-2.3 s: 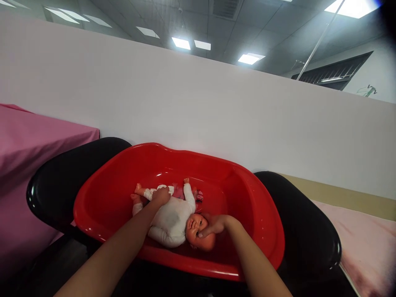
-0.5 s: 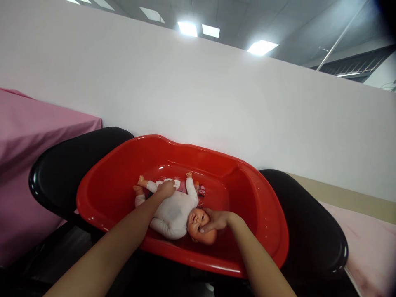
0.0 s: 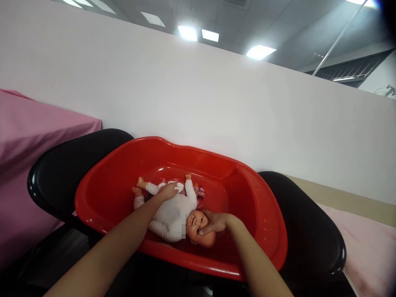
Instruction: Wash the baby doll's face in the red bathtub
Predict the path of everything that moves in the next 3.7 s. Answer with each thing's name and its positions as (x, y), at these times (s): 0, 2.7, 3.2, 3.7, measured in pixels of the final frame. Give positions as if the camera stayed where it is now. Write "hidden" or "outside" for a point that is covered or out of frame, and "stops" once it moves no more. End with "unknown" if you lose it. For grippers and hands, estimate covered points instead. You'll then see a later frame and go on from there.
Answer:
small white washcloth: hidden hidden (183, 192) (165, 183)

